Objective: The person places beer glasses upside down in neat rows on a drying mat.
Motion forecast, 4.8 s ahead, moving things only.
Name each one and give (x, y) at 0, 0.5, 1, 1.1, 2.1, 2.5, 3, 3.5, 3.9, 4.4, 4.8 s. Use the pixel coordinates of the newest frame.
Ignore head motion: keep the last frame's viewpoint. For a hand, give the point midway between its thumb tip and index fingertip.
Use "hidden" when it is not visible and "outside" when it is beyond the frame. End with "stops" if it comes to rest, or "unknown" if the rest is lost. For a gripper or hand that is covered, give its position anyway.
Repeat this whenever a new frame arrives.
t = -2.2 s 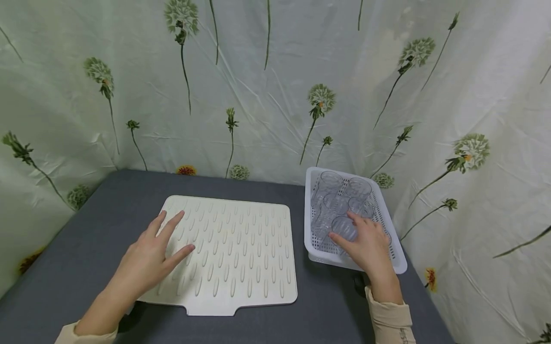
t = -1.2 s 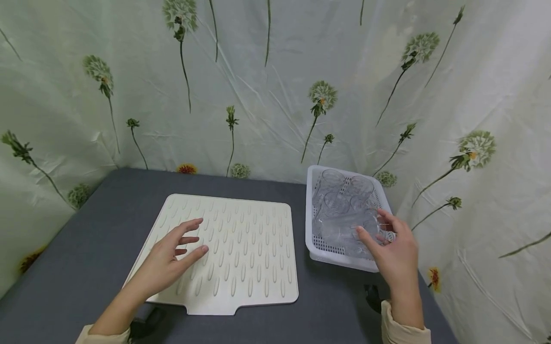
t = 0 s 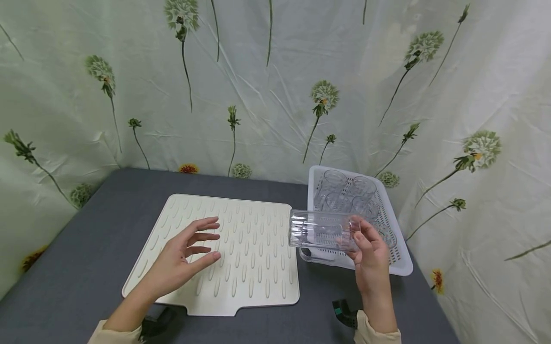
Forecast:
clear beer glass with handle: (325, 230) (290, 236) (271, 240) (270, 240) (252, 250) (251, 250) (248, 250) (244, 250) (236, 242) (230, 237) (223, 229)
left hand: (216, 238) (220, 240) (220, 240) (219, 239) (222, 248) (227, 249) (223, 245) (220, 244) (210, 239) (204, 234) (198, 226)
right hand: (352, 225) (318, 230) (298, 233) (297, 234) (277, 242) (276, 242) (272, 244) (267, 246) stops

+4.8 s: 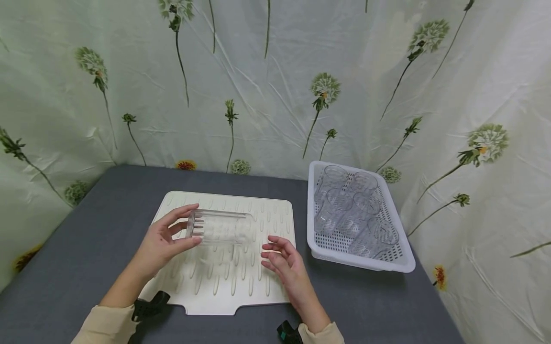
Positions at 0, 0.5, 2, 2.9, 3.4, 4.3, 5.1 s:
clear beer glass with handle: (221, 227) (215, 220) (183, 201) (169, 197) stops
left hand: (196, 225) (189, 217) (164, 191) (155, 182) (158, 182) (163, 181) (164, 181)
right hand: (265, 247) (267, 247) (277, 254) (316, 247) (368, 233) (403, 223) (391, 223)

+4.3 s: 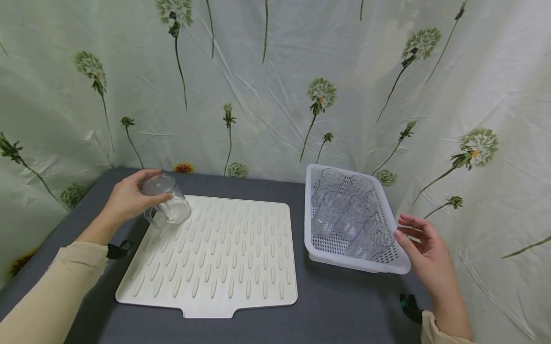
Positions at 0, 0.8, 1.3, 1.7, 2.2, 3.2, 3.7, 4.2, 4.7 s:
clear beer glass with handle: (369, 240) (369, 240) (369, 240) (369, 240) (370, 241) (370, 241) (373, 242) (378, 240) (381, 234)
left hand: (161, 184) (163, 184) (162, 186) (164, 188) (157, 189) (146, 199) (161, 208) (183, 218) (203, 222)
right hand: (398, 225) (387, 225) (382, 227) (376, 229) (371, 231) (377, 234) (382, 232) (394, 230) (405, 227)

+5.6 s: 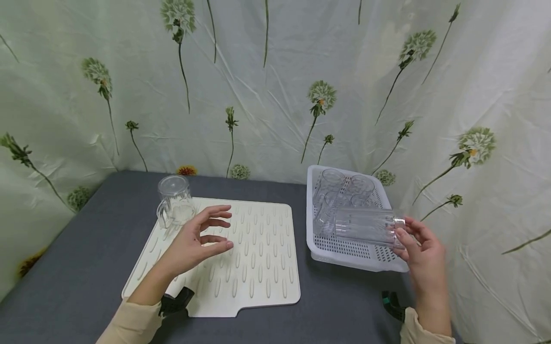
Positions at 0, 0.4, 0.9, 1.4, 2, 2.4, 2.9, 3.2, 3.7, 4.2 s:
clear beer glass with handle: (369, 226) (356, 229) (330, 230) (307, 235) (280, 241) (271, 244) (268, 245) (267, 245) (263, 239) (258, 227)
left hand: (228, 226) (229, 229) (231, 233) (234, 238) (236, 242) (238, 244) (243, 250) (243, 250) (240, 242) (238, 228)
right hand: (398, 223) (382, 226) (355, 224) (329, 227) (303, 233) (296, 235) (290, 234) (288, 234) (282, 238) (268, 249)

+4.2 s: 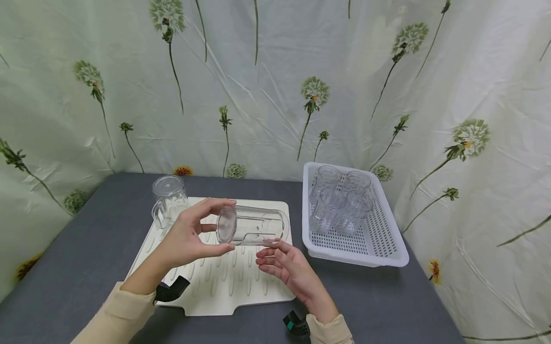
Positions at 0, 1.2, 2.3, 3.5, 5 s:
clear beer glass with handle: (251, 226) (229, 197) (219, 195) (217, 200) (230, 199)
left hand: (231, 227) (216, 192) (213, 187) (214, 187) (228, 185)
right hand: (263, 247) (266, 248) (269, 249) (307, 241) (356, 211)

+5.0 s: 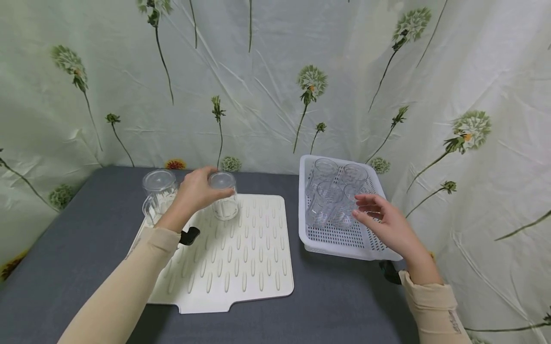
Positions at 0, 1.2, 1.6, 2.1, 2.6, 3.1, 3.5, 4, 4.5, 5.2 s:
clear beer glass with handle: (349, 205) (349, 205) (349, 205) (349, 205) (349, 206) (349, 207) (349, 207) (350, 209) (353, 212) (357, 215)
left hand: (222, 180) (219, 181) (212, 181) (199, 183) (200, 206) (209, 233) (226, 254) (237, 260) (245, 263) (255, 259)
right hand: (353, 206) (358, 201) (359, 198) (358, 196) (356, 197) (355, 195) (353, 196) (357, 199) (363, 201) (375, 206)

